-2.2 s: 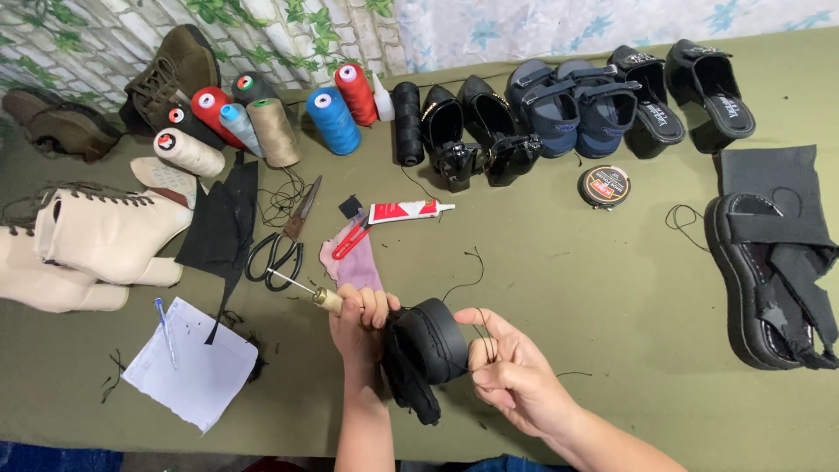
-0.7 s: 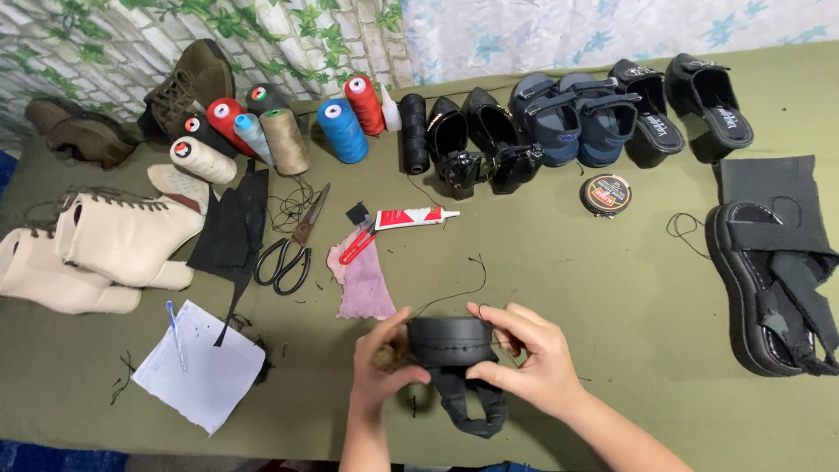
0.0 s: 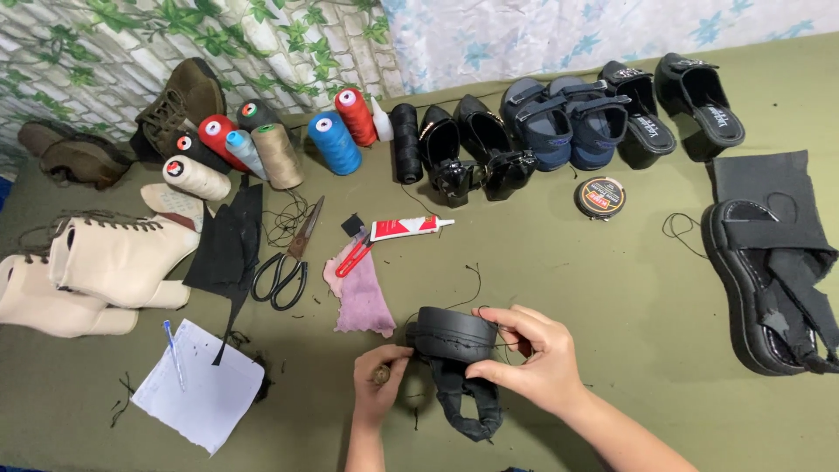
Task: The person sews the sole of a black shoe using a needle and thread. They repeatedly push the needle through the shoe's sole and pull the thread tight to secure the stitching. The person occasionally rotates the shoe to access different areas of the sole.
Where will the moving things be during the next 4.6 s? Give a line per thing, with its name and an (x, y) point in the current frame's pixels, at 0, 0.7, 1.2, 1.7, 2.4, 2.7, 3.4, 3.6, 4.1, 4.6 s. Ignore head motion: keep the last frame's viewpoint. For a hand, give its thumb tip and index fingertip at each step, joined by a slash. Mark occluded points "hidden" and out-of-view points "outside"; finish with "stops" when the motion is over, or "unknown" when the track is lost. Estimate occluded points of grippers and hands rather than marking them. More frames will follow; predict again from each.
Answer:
black platform sandal: (458, 364) (450, 365) (443, 367) (480, 337) (489, 367) (489, 367) (496, 362) (495, 362) (495, 360) (498, 355)
wooden-handled sewing awl: (380, 375) (365, 360) (341, 367) (408, 377) (427, 393) (439, 363) (444, 334) (475, 322) (464, 314) (481, 330)
long black stitching thread: (503, 341) (497, 351) (484, 349) (542, 304) (622, 359) stops
left hand: (404, 356)/(411, 355) (385, 349)/(392, 349) (361, 359)/(365, 356) (428, 375)/(422, 336) (437, 396)/(438, 363) (461, 361)/(458, 342) (445, 347)/(438, 332) (465, 335)/(467, 312) (457, 325)/(455, 306) (473, 343)/(471, 320)
right hand: (468, 370)/(479, 315) (452, 368)/(476, 321) (449, 363)/(470, 314) (524, 309)/(525, 283) (745, 336)/(753, 339) (571, 358)/(570, 326) (507, 361)/(499, 349) (514, 370)/(496, 354) (513, 366)/(493, 358) (516, 358)/(493, 355)

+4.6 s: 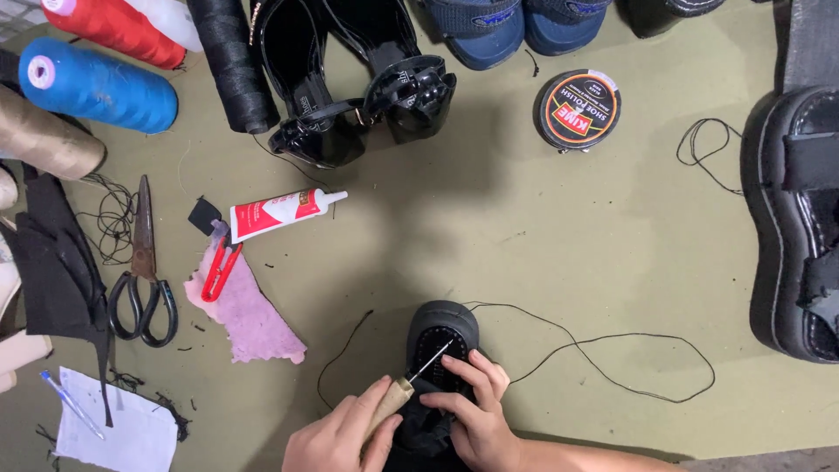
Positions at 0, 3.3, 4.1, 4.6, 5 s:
black platform sandal: (435, 388) (446, 356) (458, 449) outside outside
wooden-handled sewing awl: (400, 389) (427, 368) (415, 433) outside outside
left hand: (390, 414)/(383, 379) (426, 386)/(413, 358) (415, 445)/(402, 427) outside outside
right hand: (456, 398)/(424, 402) (440, 392)/(434, 400) outside/(458, 396) outside outside/(440, 467)

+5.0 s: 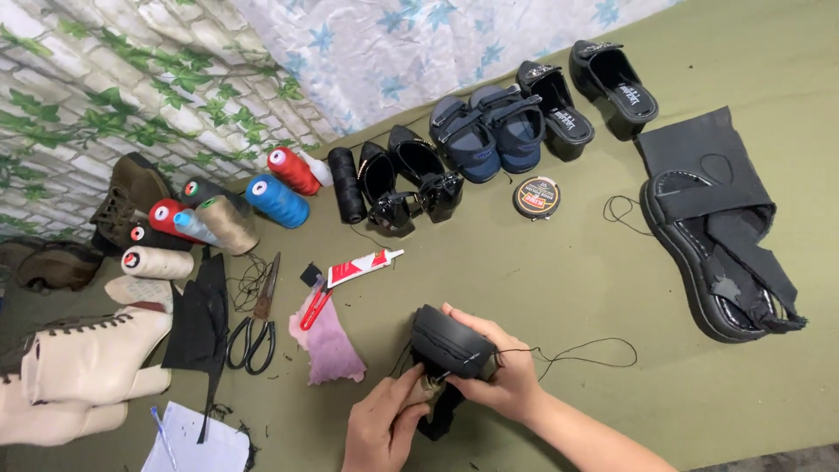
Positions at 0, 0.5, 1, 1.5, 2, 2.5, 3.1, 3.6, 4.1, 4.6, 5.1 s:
black platform sandal: (448, 364) (442, 354) (441, 353) (436, 348) (440, 341) (433, 347) (433, 345) (438, 343) stops
wooden-handled sewing awl: (427, 387) (416, 374) (415, 371) (409, 372) (403, 374) (399, 378) (403, 373) (411, 365) (409, 359) (413, 358) (418, 358)
left hand: (420, 401)/(422, 368) (407, 383)/(400, 365) (404, 386)/(409, 357) (402, 390)/(403, 357) (402, 389)/(389, 366) (397, 389)/(383, 365) (400, 386)/(389, 361) (406, 383)/(399, 350) (402, 371)/(397, 344) (409, 373)/(403, 346) (414, 373)/(408, 343)
right hand: (448, 375)/(457, 311) (442, 364)/(456, 303) (441, 360)/(452, 298) (437, 358)/(447, 295) (439, 349)/(451, 290) (430, 355)/(440, 288) (432, 353)/(439, 289) (437, 350)/(444, 287) stops

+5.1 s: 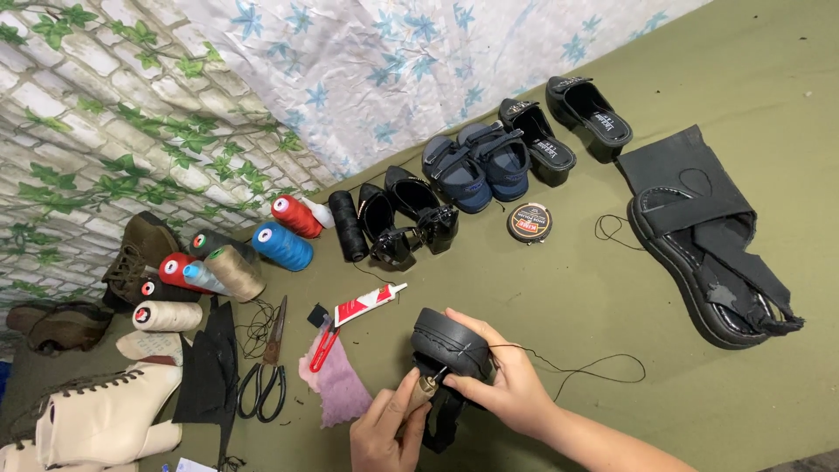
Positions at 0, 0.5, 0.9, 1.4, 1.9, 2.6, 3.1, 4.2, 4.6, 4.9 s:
black platform sandal: (447, 372) (445, 372) (448, 376) (442, 378) (435, 368) (435, 366) stops
wooden-handled sewing awl: (426, 387) (421, 383) (426, 390) (418, 392) (409, 377) (412, 373) (411, 369) stops
long black stitching thread: (579, 368) (579, 368) (576, 370) (556, 339) (494, 307) (503, 339) (501, 339) (516, 343) (509, 338) (510, 338)
left hand: (423, 402)/(415, 373) (418, 402)/(410, 371) (423, 409)/(417, 377) (416, 410)/(410, 378) (402, 398)/(406, 363) (401, 395)/(406, 362) (402, 392)/(406, 358) stops
right hand: (445, 378)/(448, 314) (470, 392)/(463, 325) (470, 385)/(490, 295) (539, 327)/(535, 344) (479, 262)/(464, 264) (454, 313)/(461, 318) (457, 317)/(471, 321) (449, 318)/(461, 314) (449, 322)/(457, 309) (448, 331)/(456, 316)

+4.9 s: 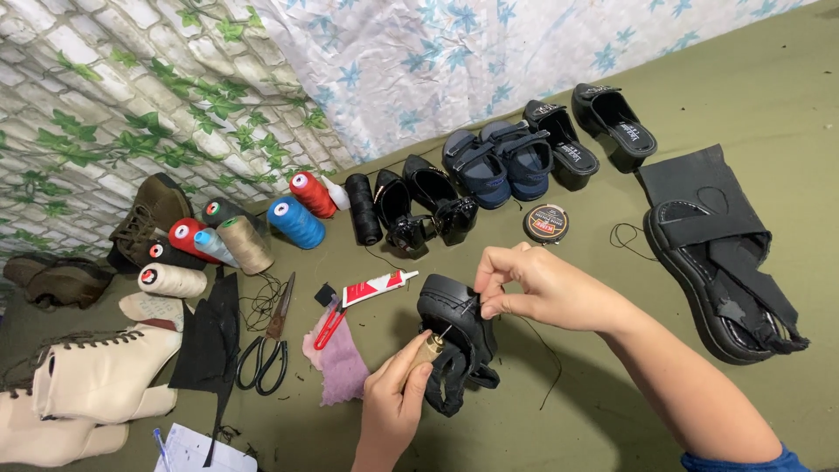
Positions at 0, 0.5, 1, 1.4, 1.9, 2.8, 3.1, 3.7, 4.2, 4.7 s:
black platform sandal: (456, 342) (455, 343) (453, 344) (450, 344) (444, 342) (432, 311) (430, 321) (427, 336) (424, 346) (421, 340)
wooden-handled sewing awl: (433, 345) (430, 347) (429, 348) (426, 348) (417, 345) (409, 318) (411, 332) (407, 359) (405, 374) (404, 371)
long black stitching thread: (531, 328) (531, 328) (530, 328) (531, 331) (551, 358) (530, 337) stops
left hand: (422, 366)/(426, 334) (420, 366)/(425, 334) (417, 367)/(423, 335) (416, 367)/(420, 335) (406, 363)/(415, 334) (403, 333)/(415, 307) (401, 344)/(427, 330) (396, 369)/(416, 380) (389, 380)/(426, 370) (389, 380)/(425, 369)
right hand: (477, 312)/(486, 298) (479, 301)/(483, 296) (476, 296)/(483, 294) (476, 299)/(476, 294) (465, 305)/(467, 306) (431, 299)/(433, 260) (438, 304)/(436, 270) (435, 318)/(435, 286) (431, 326)/(432, 295) (426, 322)/(426, 289)

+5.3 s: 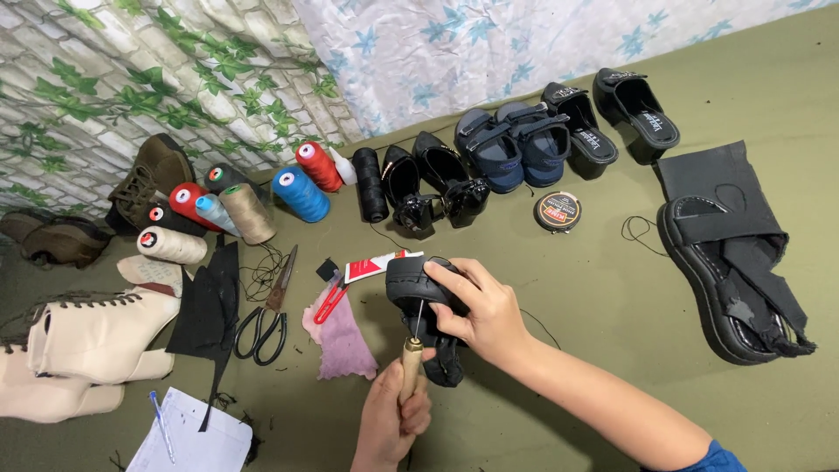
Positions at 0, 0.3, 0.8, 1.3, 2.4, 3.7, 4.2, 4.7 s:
black platform sandal: (430, 319) (450, 290) (453, 295) (449, 302) (453, 319) (452, 306) (439, 341) (494, 398)
wooden-handled sewing awl: (412, 354) (412, 357) (422, 360) (411, 345) (413, 364) hidden (359, 310) (433, 336)
long black stitching thread: (540, 325) (540, 325) (540, 325) (540, 325) (451, 277) (454, 257) (440, 303) (440, 303)
left hand: (399, 361)/(432, 349) (403, 372)/(417, 346) (417, 383)/(416, 355) (406, 367)/(408, 341) (404, 376)/(420, 358) (237, 462)/(241, 462) (385, 315)/(390, 283) (438, 352)/(450, 341)
right hand: (436, 301)/(432, 268) (457, 277)/(454, 244) (463, 279)/(465, 246) (459, 288)/(460, 254) (464, 306)/(453, 279) (464, 293)/(465, 256) (449, 336)/(463, 280) (507, 363)/(502, 331)

